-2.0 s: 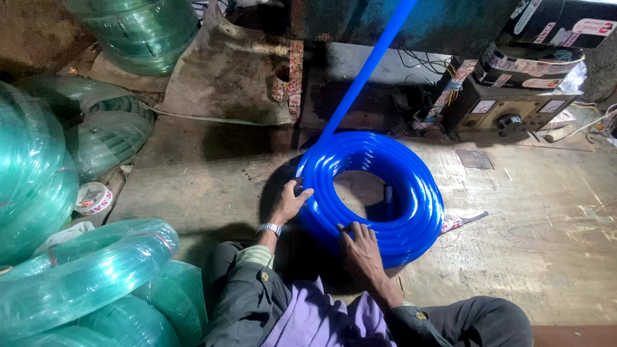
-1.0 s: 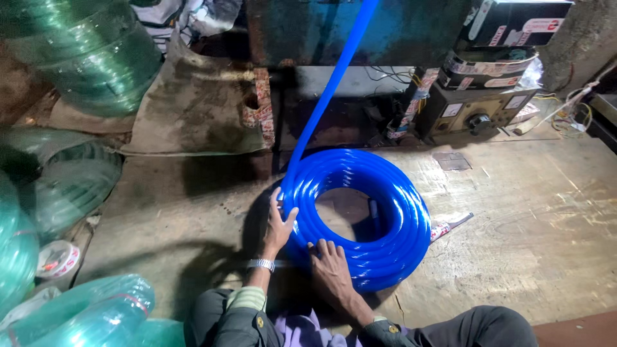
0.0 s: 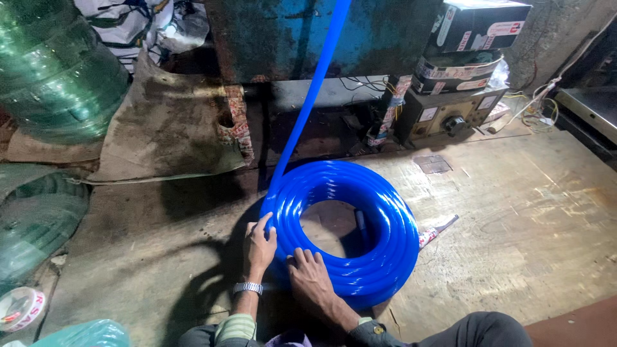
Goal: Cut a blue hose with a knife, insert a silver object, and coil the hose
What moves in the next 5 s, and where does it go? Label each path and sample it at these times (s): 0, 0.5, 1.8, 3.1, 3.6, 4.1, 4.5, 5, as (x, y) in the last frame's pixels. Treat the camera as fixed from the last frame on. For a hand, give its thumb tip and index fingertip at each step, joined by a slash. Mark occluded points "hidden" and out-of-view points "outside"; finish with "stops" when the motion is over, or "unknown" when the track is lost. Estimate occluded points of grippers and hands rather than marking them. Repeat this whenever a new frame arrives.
coiled blue hose: (337, 188) (336, 187) (328, 185) (322, 185) (327, 185) stops
right hand: (291, 270)/(291, 258) (287, 256)/(287, 251) (359, 88)/(366, 75) (393, 101)/(403, 93) (379, 126)/(390, 113) (376, 137)/(388, 125) (394, 141)/(401, 126) (392, 151)/(399, 137)

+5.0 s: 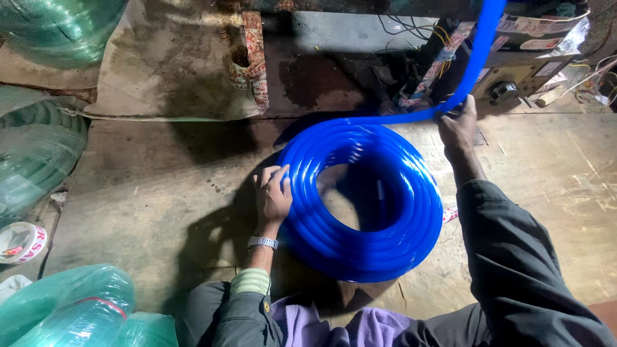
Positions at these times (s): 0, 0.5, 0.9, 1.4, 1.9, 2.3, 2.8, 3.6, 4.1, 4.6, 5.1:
coiled blue hose: (361, 148) (361, 148) (359, 149) (360, 149) (361, 151) (362, 155) (363, 156) (367, 160) (371, 162) (378, 163) (416, 179)
left hand: (288, 179)/(288, 166) (289, 178)/(291, 165) (287, 179)/(289, 166) (286, 178)/(291, 165) (273, 176)/(279, 162) (284, 181)/(289, 169) (288, 184)/(289, 171) (294, 193)/(292, 179) (290, 200)/(291, 188) (392, 159)/(390, 151) (519, 136)/(478, 102)
right hand: (439, 114)/(451, 98) (429, 122)/(444, 110) (438, 126)/(457, 115) (431, 141)/(441, 131) (441, 136)/(450, 130) (468, 132)/(483, 106) (469, 163)/(487, 150) (461, 192)/(478, 182) (457, 208)/(472, 199) (444, 224)/(456, 209) (443, 230)/(449, 215)

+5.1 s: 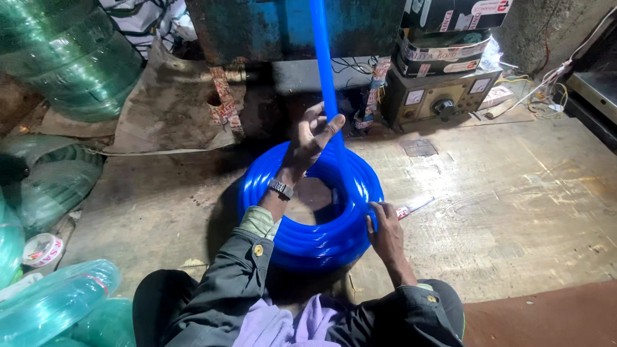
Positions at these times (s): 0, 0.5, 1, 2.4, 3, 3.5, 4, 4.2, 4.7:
left hand: (344, 119)/(332, 104) (330, 163)/(329, 154) (320, 185)/(324, 188) (323, 220)/(327, 210) (310, 226)/(317, 222) (301, 236)/(310, 233) (304, 233)/(310, 253) (308, 246)/(312, 256) (257, 179)/(262, 183)
right hand: (367, 216)/(368, 202) (372, 222)/(372, 204) (376, 218)/(373, 202) (374, 222)/(382, 208) (370, 223)/(382, 211) (369, 229)/(383, 216) (357, 235)/(379, 222) (356, 239)/(378, 226) (355, 239)/(376, 227)

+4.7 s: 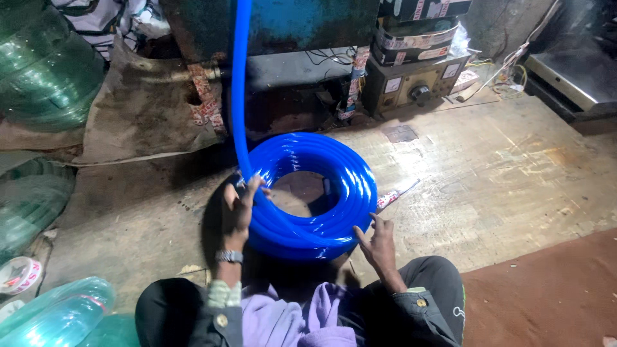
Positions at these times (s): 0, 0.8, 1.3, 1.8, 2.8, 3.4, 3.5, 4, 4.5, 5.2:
coiled blue hose: (307, 160) (301, 160) (300, 158) (301, 158) (299, 160) (300, 160) (300, 160) (298, 161) stops
left hand: (257, 175)/(260, 179) (237, 196)/(248, 195) (239, 194)/(251, 196) (244, 191)/(252, 206) (241, 197)/(233, 201) (240, 202)/(224, 201) (242, 204)/(227, 202) (238, 202)/(226, 199) (239, 205)/(228, 202) (234, 203)/(236, 189)
right hand: (353, 226)/(371, 213) (333, 258)/(333, 245) (329, 253)/(328, 240) (321, 258)/(317, 247) (313, 259)/(306, 251) (275, 261)/(278, 261) (275, 261)/(278, 261) (265, 253)/(262, 244) (259, 247)/(257, 238) (257, 232)/(252, 212)

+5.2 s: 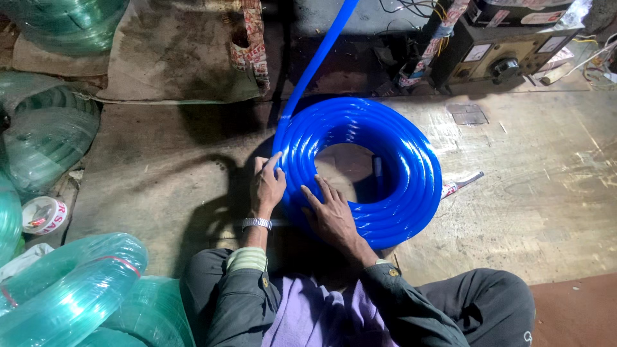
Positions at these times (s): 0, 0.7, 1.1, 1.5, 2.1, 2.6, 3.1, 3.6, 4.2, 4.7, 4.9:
coiled blue hose: (357, 132) (348, 128) (346, 124) (349, 124) (351, 123) (355, 123) stops
left hand: (278, 170)/(281, 154) (279, 162)/(280, 146) stops
right hand: (304, 209)/(302, 186) (345, 54)/(353, 36) outside outside (435, 15)/(438, 9) (427, 30)/(430, 24) (421, 49)/(423, 37) (415, 66)/(418, 53) (413, 82)/(421, 67) (410, 75)/(421, 77) (419, 77)/(428, 74)

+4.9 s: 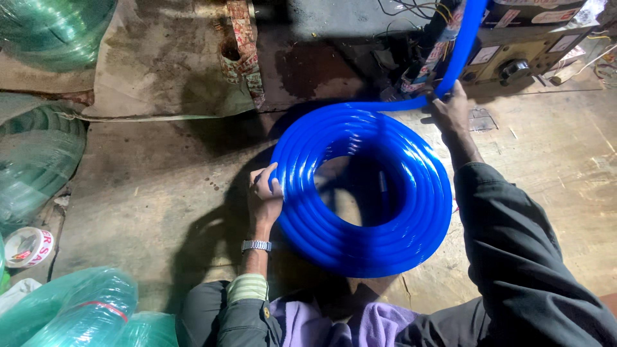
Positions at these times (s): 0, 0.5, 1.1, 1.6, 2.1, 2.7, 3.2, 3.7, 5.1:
coiled blue hose: (362, 141) (360, 139) (360, 140) (363, 142) (365, 141) (369, 143) (369, 143) (370, 145) (382, 148)
left hand: (275, 181)/(276, 164) (274, 181)/(275, 165) (273, 177)/(275, 165) (272, 178)/(274, 165) (275, 182)/(277, 165) (275, 180)/(277, 164) (274, 181)/(276, 165) (272, 185)/(275, 169) (414, 182)/(414, 160)
right hand: (426, 90)/(435, 86) (424, 109)/(432, 97) (446, 75)/(456, 64) (480, 106)/(497, 99) (478, 116)/(493, 103) (484, 135)/(500, 126) (464, 160)/(481, 152) (466, 167)/(480, 161) (438, 199)/(451, 186)

